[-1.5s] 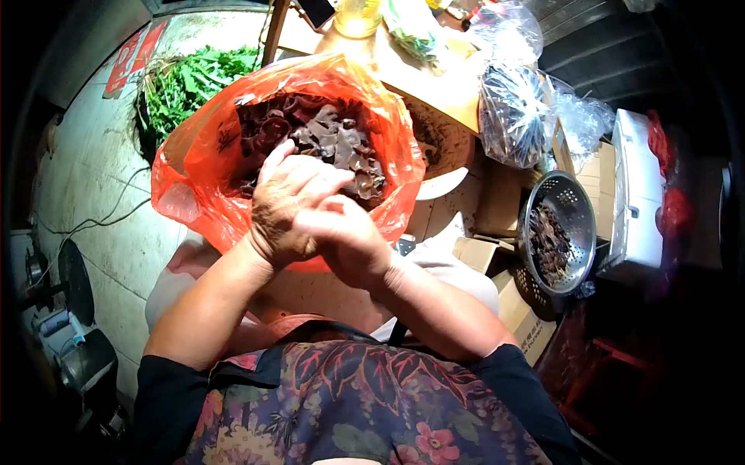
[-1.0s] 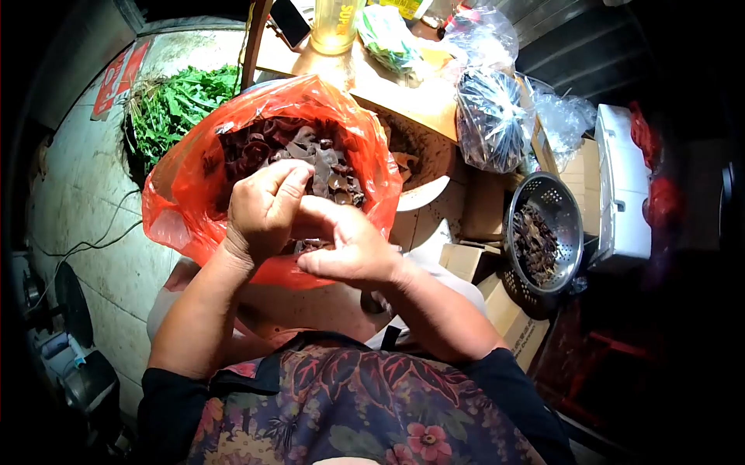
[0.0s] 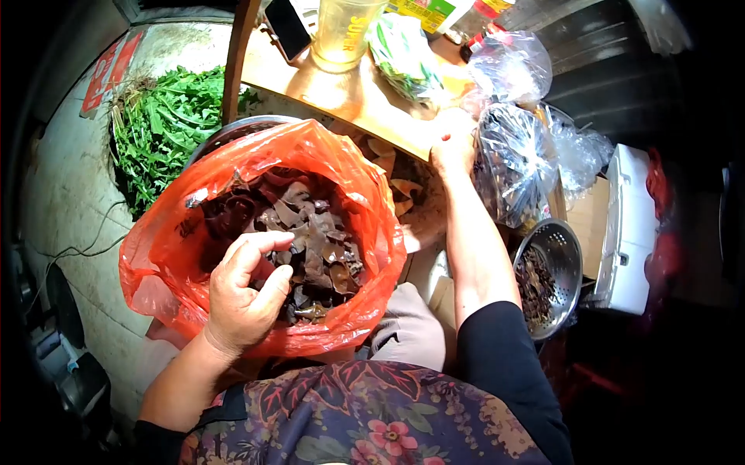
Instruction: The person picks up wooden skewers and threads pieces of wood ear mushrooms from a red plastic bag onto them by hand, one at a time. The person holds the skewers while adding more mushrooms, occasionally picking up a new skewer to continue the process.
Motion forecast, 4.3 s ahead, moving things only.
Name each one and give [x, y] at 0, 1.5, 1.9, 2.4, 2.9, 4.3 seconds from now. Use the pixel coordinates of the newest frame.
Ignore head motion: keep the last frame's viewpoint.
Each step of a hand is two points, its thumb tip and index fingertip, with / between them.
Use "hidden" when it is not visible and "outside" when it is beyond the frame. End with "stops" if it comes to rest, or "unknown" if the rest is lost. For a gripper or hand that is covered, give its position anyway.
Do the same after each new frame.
wooden skewer: hidden [298, 385] [378, 336] [386, 308] [314, 314] [325, 337]
pair of wooden skewers: hidden [307, 385] [381, 334] [394, 311] [326, 313] [330, 321]
wood ear mushroom piece: hidden hidden [301, 292] [310, 239] [267, 267] [265, 255]
left hand: [285, 272]/[285, 242] [312, 381]/[314, 378] [286, 291]/[289, 279] [315, 274]/[296, 245] [256, 267]/[269, 244] [271, 264]/[261, 230]
right hand: [439, 127]/[445, 127] [318, 411]/[311, 405] [380, 334]/[364, 322] [392, 331]/[378, 316] [348, 352]/[326, 339] [337, 351]/[339, 355]

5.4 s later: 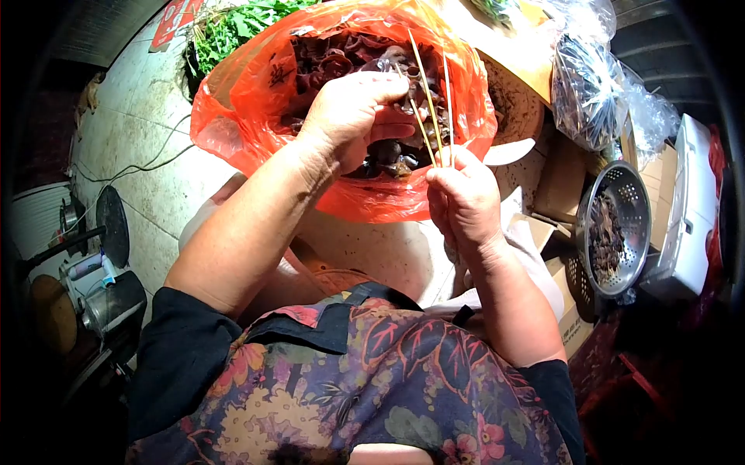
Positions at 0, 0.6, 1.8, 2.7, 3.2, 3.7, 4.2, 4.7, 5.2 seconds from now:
pair of wooden skewers: [445, 137] [438, 144] [433, 134] [437, 129] [434, 128] [430, 132] [433, 129] [437, 128] [427, 129]
wood ear mushroom piece: [402, 99] [385, 85] [389, 100] [399, 101] [394, 94] [392, 99] [397, 99] [400, 103] [397, 109]
left hand: [401, 90]/[411, 87] [379, 74]/[385, 52] [371, 68]/[362, 50] [392, 83]/[398, 80] [361, 53]/[375, 56] [365, 64]/[378, 66] [372, 67]/[385, 63] [382, 67]/[392, 70] [367, 68]/[386, 72]

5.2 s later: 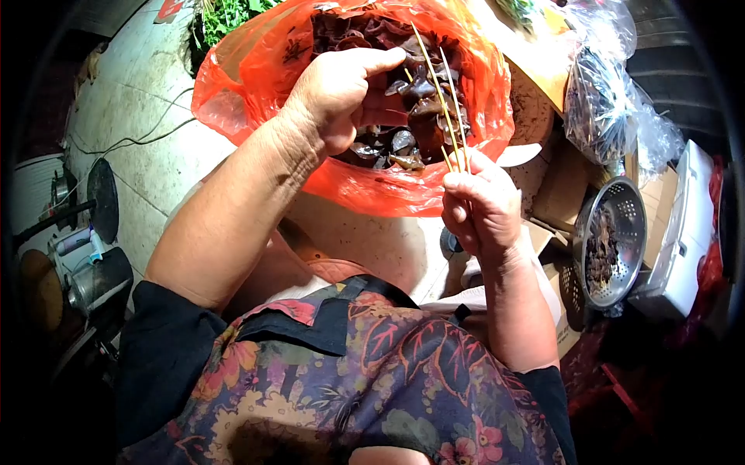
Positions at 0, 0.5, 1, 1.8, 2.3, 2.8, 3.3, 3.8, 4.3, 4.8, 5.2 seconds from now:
wooden skewer: [441, 146] [442, 134] [422, 101] [430, 115] [417, 117] [481, 141] [452, 142] [439, 145] [449, 147] [443, 150] [443, 143]
pair of wooden skewers: [455, 126] [461, 123] [480, 132] [471, 122] [482, 130] [520, 130] [492, 131] [489, 128] [504, 132] stops
wood ear mushroom piece: [424, 100] [426, 99] [425, 103] [429, 113] [421, 126] [476, 153] [456, 163] [446, 169] [455, 171] [446, 171] [447, 169]
wood ear mushroom piece: hidden hidden hidden hidden hidden [416, 64] [412, 38] [402, 30] [419, 47] [420, 61] [426, 72]
left hand: [398, 53]/[416, 60] [409, 64]/[412, 76] [413, 80]/[414, 90] [403, 57]/[408, 57] [408, 71]/[412, 74] [420, 68]/[415, 49] [410, 43]/[415, 45] [403, 48]/[412, 30] [416, 41]/[425, 38] [403, 47]/[417, 50] [407, 54]/[415, 42]
right hand: [450, 177]/[459, 180] [455, 160]/[457, 166] [457, 162]/[446, 139] [453, 160]/[445, 165] [467, 166]/[454, 162] [478, 151]/[471, 161] [457, 174]/[456, 190] [445, 171]/[448, 190] [453, 176]/[457, 195] [445, 175]/[451, 201] [447, 174]/[452, 200]

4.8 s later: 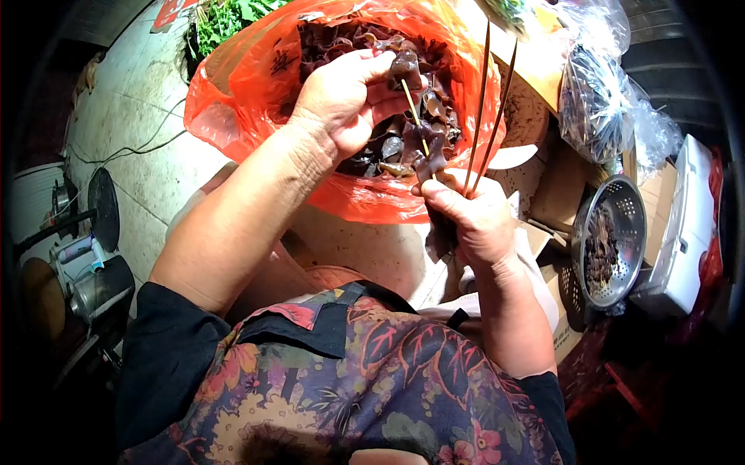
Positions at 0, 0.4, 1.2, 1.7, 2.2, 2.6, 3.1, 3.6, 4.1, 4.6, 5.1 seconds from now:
wood ear mushroom piece: [404, 67] [410, 79] [386, 54] [393, 63] [390, 69] [402, 87] [400, 58] [417, 74] [405, 75] [412, 79] [417, 87]
left hand: [386, 54]/[401, 56] [390, 61]/[399, 48] [358, 32]/[360, 27] [375, 44]/[367, 32] [376, 53]/[372, 38] [393, 71]/[384, 54] [394, 60]/[383, 27] [396, 84]/[409, 52] [386, 53]/[389, 50] [398, 65]/[399, 56] [401, 74]/[401, 64]

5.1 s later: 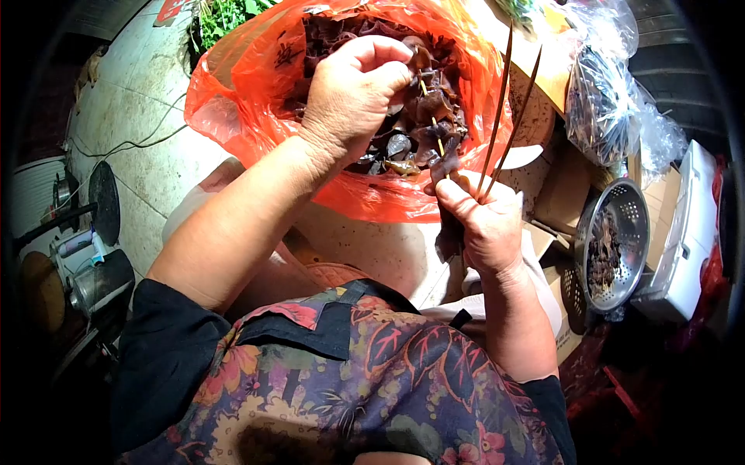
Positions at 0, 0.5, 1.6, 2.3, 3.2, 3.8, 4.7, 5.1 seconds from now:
wooden skewer: [442, 151] [434, 156] [440, 151] [449, 144] [417, 129] [406, 126] [486, 139] [480, 130]
pair of wooden skewers: [503, 137] [489, 141] [497, 135] [502, 129] [488, 135] [487, 140] [505, 143] [525, 141]
wood ear mushroom piece: [447, 177] [440, 181] [445, 177] [454, 179] [427, 156] [424, 163] [489, 152] [484, 150]
wood ear mushroom piece: [426, 84] [416, 93] [427, 92] [435, 86] [388, 63] [376, 68] [471, 105] [473, 105]
left hand: [409, 69]/[410, 59] [395, 55]/[401, 56] [414, 73]/[413, 59] [436, 82]/[438, 83] [400, 64]/[395, 68] [358, 26]/[372, 32] [416, 106]/[403, 85] [408, 71]/[410, 68]
right hand: [446, 182]/[451, 208] [440, 189]/[448, 213] [443, 182]/[451, 208] [449, 168]/[450, 195] [439, 185]/[433, 193] [438, 191]/[430, 194] [483, 165]/[480, 174] [512, 160]/[504, 154]

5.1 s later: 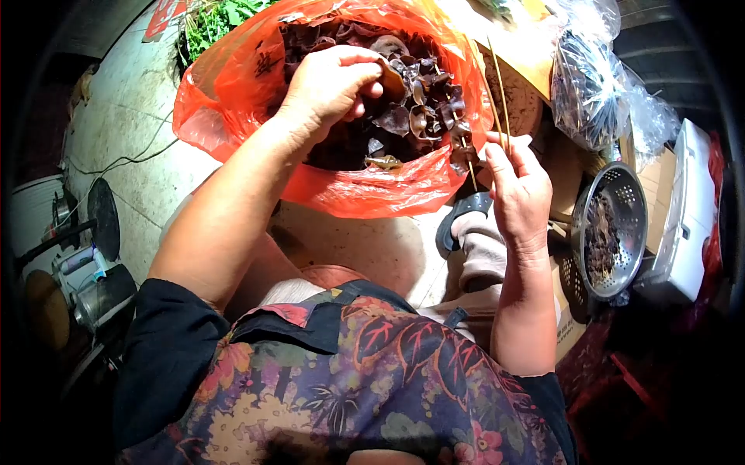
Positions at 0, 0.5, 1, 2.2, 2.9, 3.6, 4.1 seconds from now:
pair of wooden skewers: [503, 128] [427, 132] [415, 145] [423, 137] [413, 136] stops
wood ear mushroom piece: [390, 81] [366, 39] [359, 56] [390, 65] [357, 50] [362, 60] [376, 67]
left hand: [380, 69]/[383, 66] [329, 38]/[358, 42] [355, 51]/[351, 34] [394, 87]/[393, 65] [352, 47]/[354, 25] [347, 30]/[353, 33] [359, 50]/[373, 46]
right hand: [491, 148]/[483, 142] [428, 155]/[411, 155] [419, 170]/[401, 172] [424, 164]/[407, 169] [421, 168]/[402, 172] stops

